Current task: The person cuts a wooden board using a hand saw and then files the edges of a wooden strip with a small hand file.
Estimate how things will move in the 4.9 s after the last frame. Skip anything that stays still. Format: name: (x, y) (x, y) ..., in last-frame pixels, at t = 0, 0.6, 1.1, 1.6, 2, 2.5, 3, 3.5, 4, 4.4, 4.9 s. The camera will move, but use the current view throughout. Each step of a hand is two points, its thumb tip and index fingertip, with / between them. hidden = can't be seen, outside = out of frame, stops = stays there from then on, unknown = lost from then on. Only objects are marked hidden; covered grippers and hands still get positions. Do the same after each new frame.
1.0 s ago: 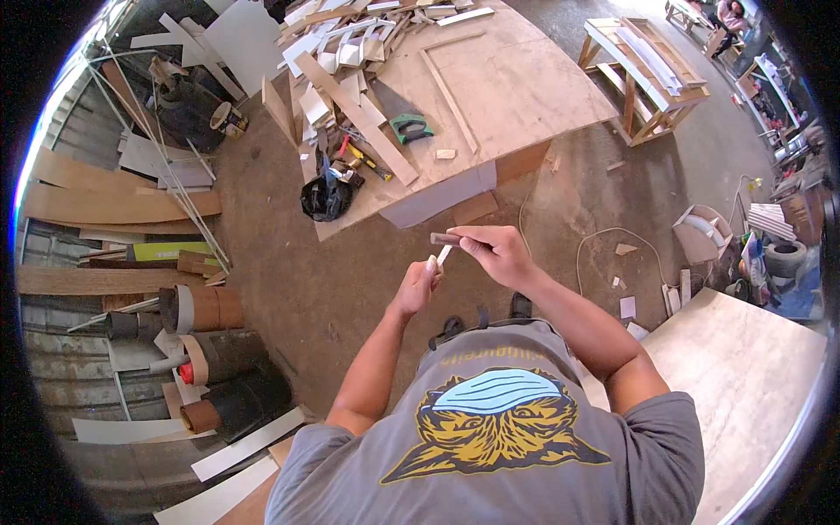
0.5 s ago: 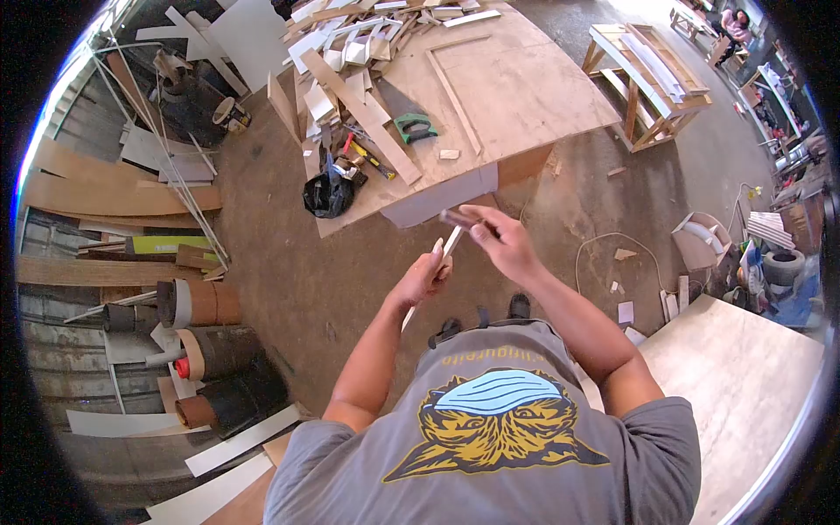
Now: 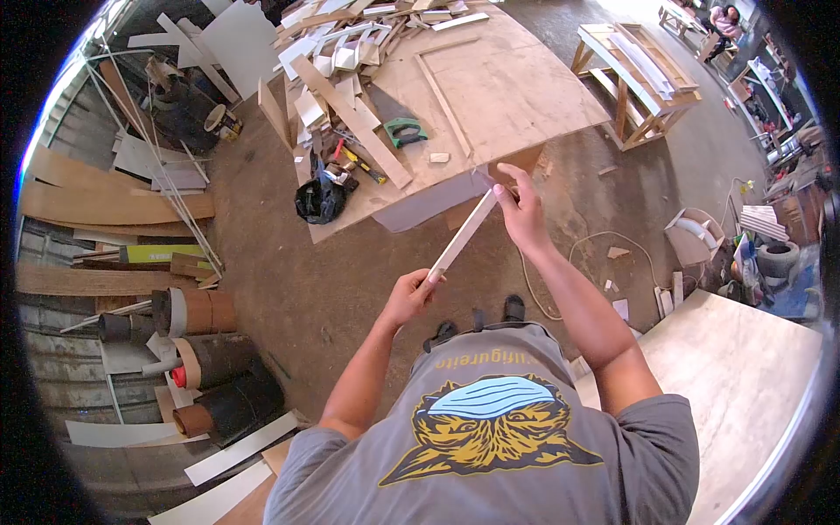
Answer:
long thin wooden strip: (448, 257) (458, 260) (464, 251) (475, 245) (464, 250) (456, 263) (494, 221) (505, 196) (505, 205) (491, 209) (492, 197)
small hand file: (488, 180) (496, 193) (482, 208) (452, 253) (476, 223) (560, 178) (491, 204) (458, 242) (471, 229) (474, 221) (458, 225)
left hand: (438, 275)/(443, 284) (444, 278)/(445, 292) (454, 265)/(457, 277) (452, 272)/(448, 279) (452, 268)/(449, 268) (447, 276)/(444, 274) (458, 270)/(456, 271) (448, 273)/(452, 281) (449, 270)/(444, 275) (439, 273)/(433, 271) (439, 267)/(436, 270)
right hand: (498, 184)/(498, 174) (504, 215)/(492, 199) (495, 214)/(491, 201) (479, 249)/(468, 237) (497, 225)/(489, 211) (553, 187)/(546, 172) (500, 210)/(497, 199) (478, 249)/(466, 237) (487, 238)/(475, 229) (494, 228)/(482, 217) (477, 234)/(468, 222)

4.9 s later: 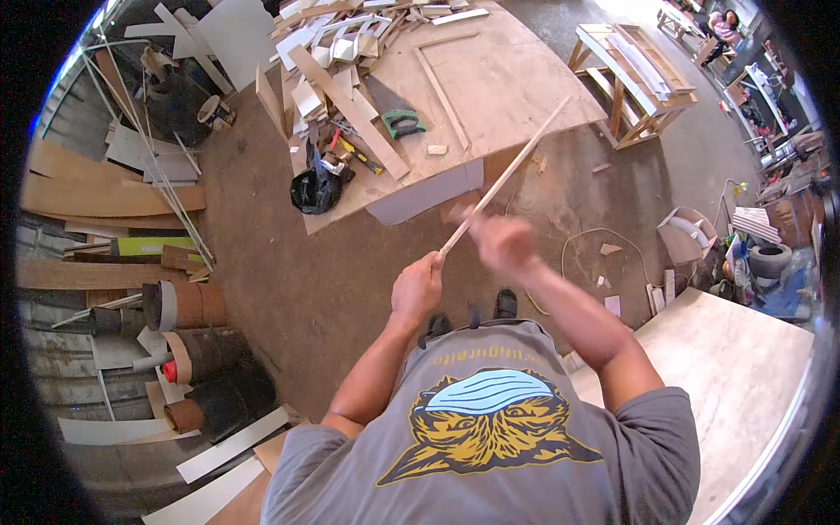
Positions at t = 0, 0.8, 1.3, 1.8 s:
long thin wooden strip: (495, 188) (503, 191) (498, 217) (487, 233)
small hand file: (461, 214) (518, 165) (543, 162) (548, 176)
left hand: (440, 256)/(437, 260) (433, 270)/(435, 277) (422, 288)/(421, 296) (405, 304)/(408, 314)
right hand: (479, 224)/(471, 211) (531, 173)/(520, 159) (546, 170)/(541, 154) (554, 183)/(545, 169)

